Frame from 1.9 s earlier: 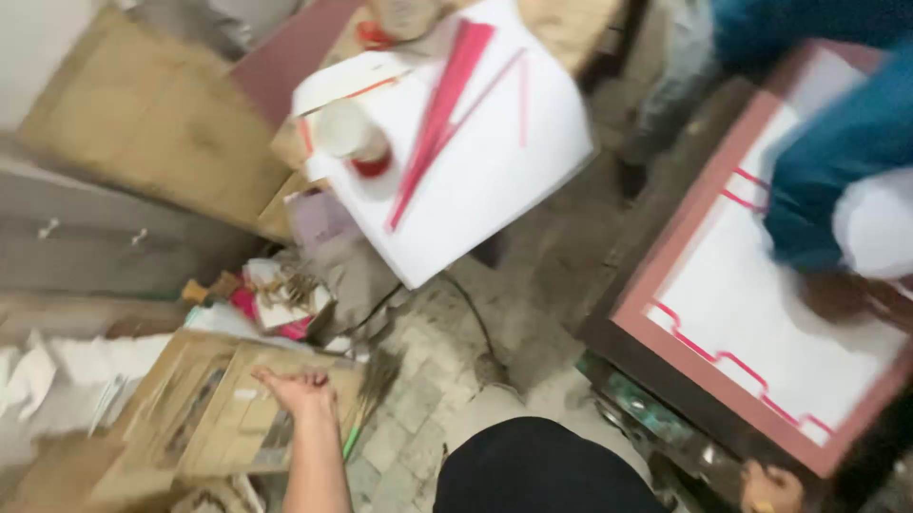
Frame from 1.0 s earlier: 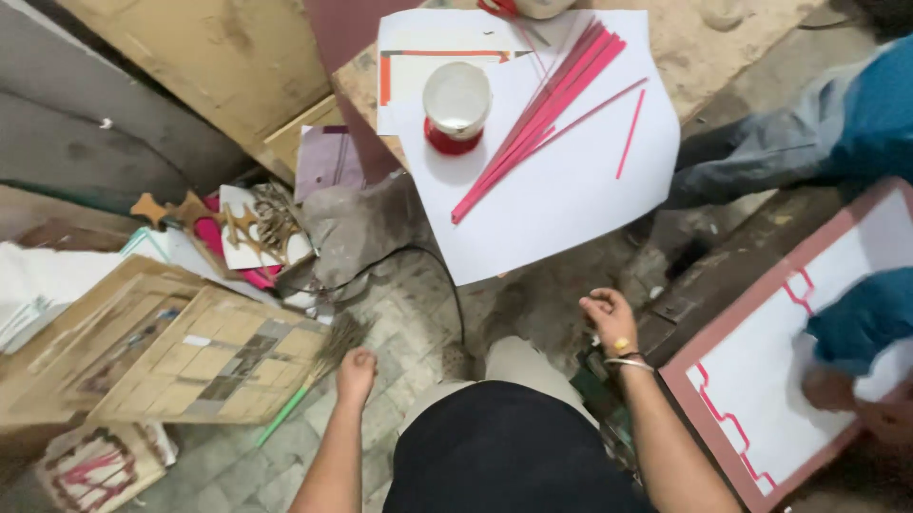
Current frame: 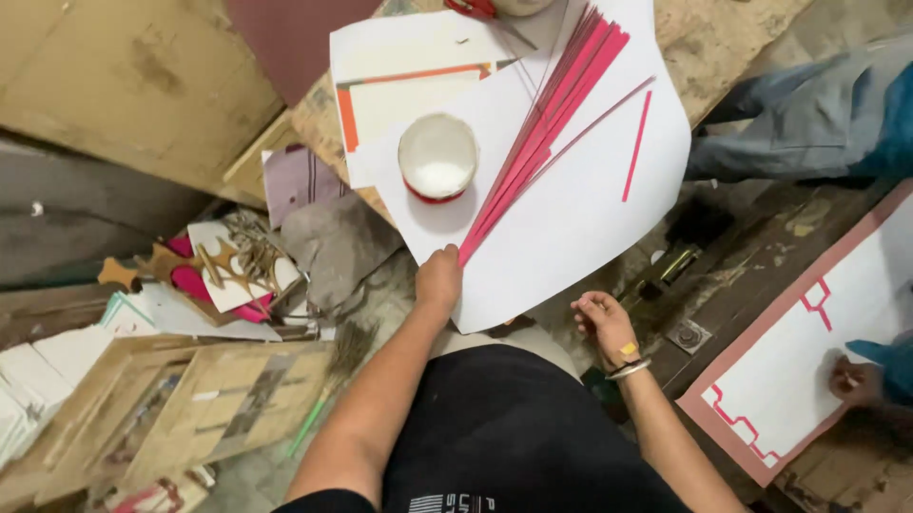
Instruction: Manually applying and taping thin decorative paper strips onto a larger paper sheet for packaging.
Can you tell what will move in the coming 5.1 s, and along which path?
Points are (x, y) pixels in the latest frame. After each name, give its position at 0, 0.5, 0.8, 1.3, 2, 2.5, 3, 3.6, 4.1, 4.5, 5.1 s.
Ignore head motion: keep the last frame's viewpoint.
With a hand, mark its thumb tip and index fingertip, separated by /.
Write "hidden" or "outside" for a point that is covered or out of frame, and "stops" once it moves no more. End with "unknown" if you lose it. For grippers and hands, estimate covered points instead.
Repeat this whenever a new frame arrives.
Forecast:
bundle of pink paper strips: (542, 128) (591, 139) (593, 150) (599, 146) (578, 141) (599, 120) stops
long pink paper strip: hidden (639, 173) (629, 160) (570, 235) (419, 319) (326, 356) (321, 314) (327, 314) (365, 93) (625, 236) (646, 359)
left hand: (454, 264)/(453, 259) (513, 282)/(511, 264) (505, 286)/(503, 268) (430, 323)/(435, 310) (315, 377)/(317, 375) (280, 423)/(275, 424) (296, 379)/(293, 378) (327, 352)/(331, 349) (518, 437)/(514, 416) (671, 458)/(670, 447) (661, 306)/(660, 297)
right hand: (583, 300)/(582, 300) (542, 272)/(525, 265) (533, 263)/(520, 259) (551, 255)/(551, 252) (534, 253)/(548, 251) (564, 245)/(603, 226) (441, 206)/(474, 188) (449, 204)/(495, 213) (512, 412)/(539, 323) (703, 454)/(786, 405) outside

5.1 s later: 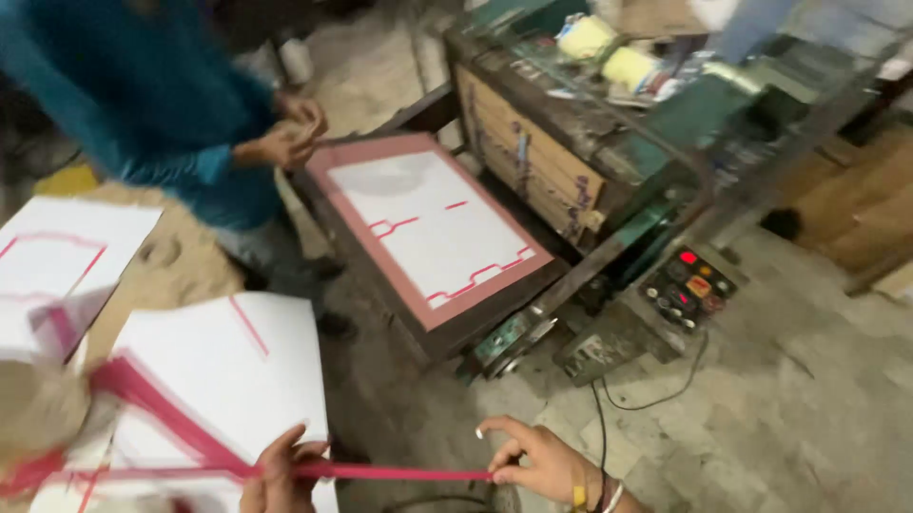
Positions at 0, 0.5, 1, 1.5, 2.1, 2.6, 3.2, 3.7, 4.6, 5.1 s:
long pink paper strip: (307, 469) (397, 383) (406, 318) (479, 320) (489, 330) (472, 291) (468, 347) (452, 356) (460, 330) (428, 284)
left hand: (283, 441)/(298, 422) (262, 393)/(258, 385) (404, 323)/(389, 313) (464, 328)/(465, 311) (470, 345)/(476, 328) (461, 305)/(462, 290) (461, 302)/(466, 287) (448, 305)/(454, 293) (431, 289)/(423, 277) (363, 228)/(340, 224)
right hand: (495, 473)/(480, 426) (579, 377)/(569, 344) (709, 266)/(606, 205) (654, 275)/(558, 220) (640, 265)/(539, 202) (593, 313)/(502, 294) (485, 311)/(490, 286) (460, 310)/(463, 274) (449, 320)/(454, 292) (457, 310)/(458, 299)

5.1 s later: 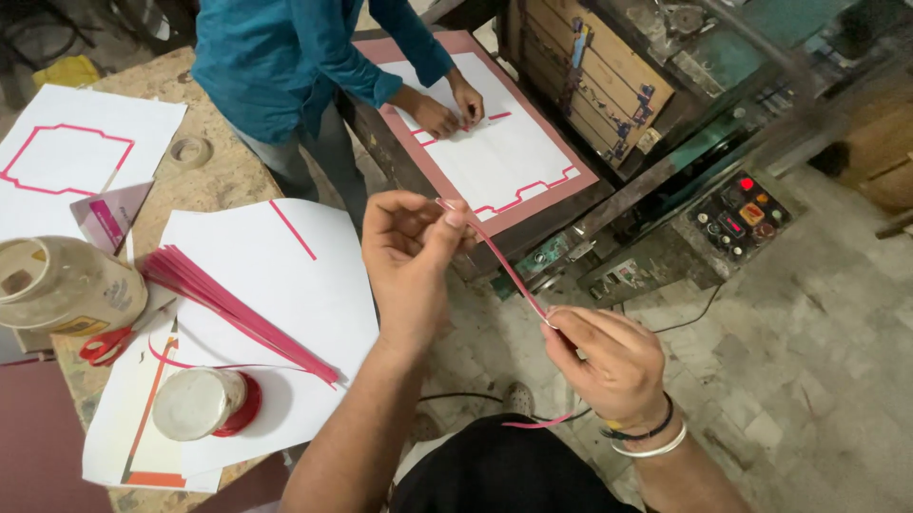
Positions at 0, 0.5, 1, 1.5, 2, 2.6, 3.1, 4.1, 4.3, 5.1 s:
long pink paper strip: (525, 292) (486, 322) (379, 355) outside outside outside outside (413, 461) (463, 462) (604, 387)
left hand: (454, 216)/(427, 208) (359, 241)/(332, 239) (202, 300)/(169, 308) outside outside outside outside (392, 377)/(399, 352) (454, 375)/(457, 349) (530, 327)/(525, 315)
right hand: (552, 324)/(559, 314) (586, 398)/(590, 391) (610, 462)/(602, 448) (387, 412)/(384, 404) (199, 506)/(181, 445) (207, 495)/(184, 447) outside (423, 407)/(410, 350) (466, 388)/(455, 343) (646, 429)/(646, 409)

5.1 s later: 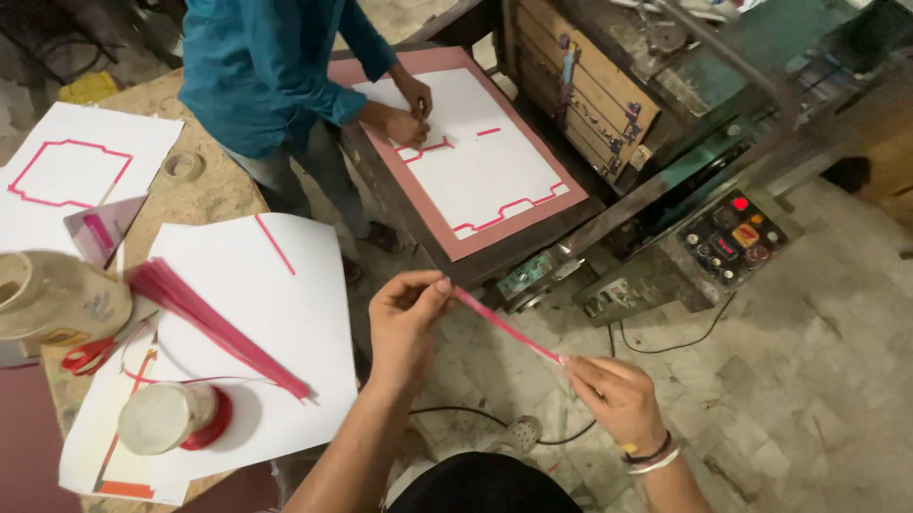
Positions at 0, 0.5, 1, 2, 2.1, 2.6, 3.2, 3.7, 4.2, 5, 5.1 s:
long pink paper strip: (521, 336) (600, 319) (488, 277) (488, 269) (488, 268) (495, 167) (513, 167) (512, 163) (536, 165) (482, 140) (485, 148)
left hand: (439, 285)/(438, 275) (589, 320)/(564, 287) (401, 231)/(403, 224) unknown
right hand: (572, 375)/(568, 356) (645, 347)/(643, 332) (627, 338)/(618, 324) (585, 200)/(576, 186) (567, 182)/(559, 167) (480, 137)/(475, 120) (540, 101)/(541, 84) (533, 98)/(540, 78) (535, 152)/(526, 141) (489, 136)/(490, 122) (491, 136)/(492, 121)

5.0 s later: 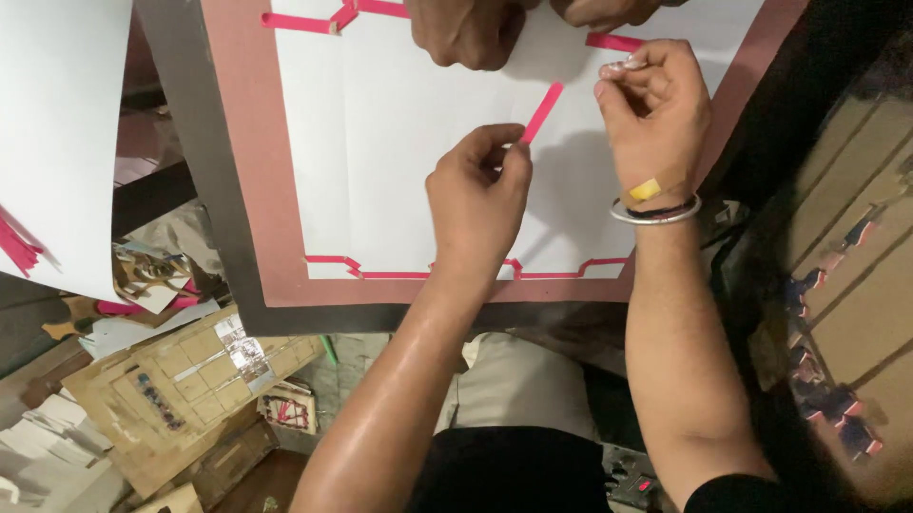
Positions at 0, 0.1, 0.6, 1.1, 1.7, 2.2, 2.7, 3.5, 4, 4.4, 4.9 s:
long pink paper strip: (539, 117) (511, 154) (518, 160) (429, 240) (586, 94) (553, 69) (526, 35) (530, 30) (282, 269) (17, 345) (162, 271)
left hand: (516, 140)/(514, 128) (508, 166)/(500, 145) (509, 161)/(512, 145) (578, 172)/(572, 167) (598, 96)/(587, 86) (570, 56)/(561, 54) (537, 40)/(525, 27) (541, 27)/(532, 23) (295, 284)/(282, 252) (210, 353)/(188, 349) (331, 318)/(325, 309)
right hand: (597, 86)/(627, 65) (600, 90)/(632, 66) (601, 136)/(635, 91) (589, 169)/(620, 138) (608, 101)/(645, 71) (594, 37)/(646, 6) (587, 15)/outside (561, 20)/outside (599, 34)/outside (505, 182)/(519, 141) (368, 321)/(389, 304)

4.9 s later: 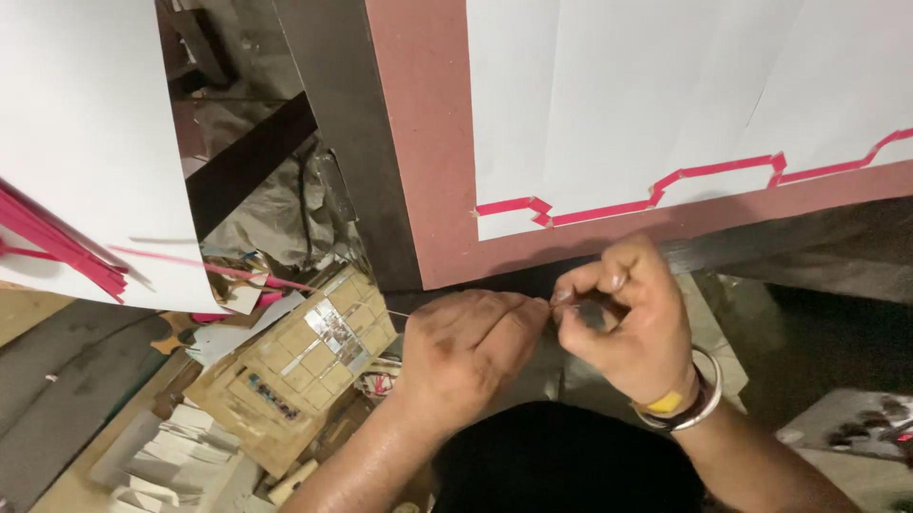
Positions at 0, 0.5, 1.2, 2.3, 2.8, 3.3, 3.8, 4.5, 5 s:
long pink paper strip: (300, 288) (435, 298) (468, 292) (555, 228) (551, 217) (527, 234) (362, 269) (342, 331) (344, 290)
left hand: (537, 319)/(535, 310) (570, 266)/(564, 247) (580, 226)/(578, 216) (562, 232)/(559, 212) (548, 222)/(533, 206) (528, 242)/(511, 232) (511, 244)/(495, 255) (489, 346)/(503, 314) (519, 325)/(527, 301)
right hand: (564, 313)/(602, 286) (594, 273)/(628, 251) (608, 234)/(671, 213) (602, 228)/(650, 212) (599, 211)/(650, 193) (574, 215)/(631, 204) (532, 231)/(584, 211) (526, 337)/(548, 311) (568, 293)/(601, 277)

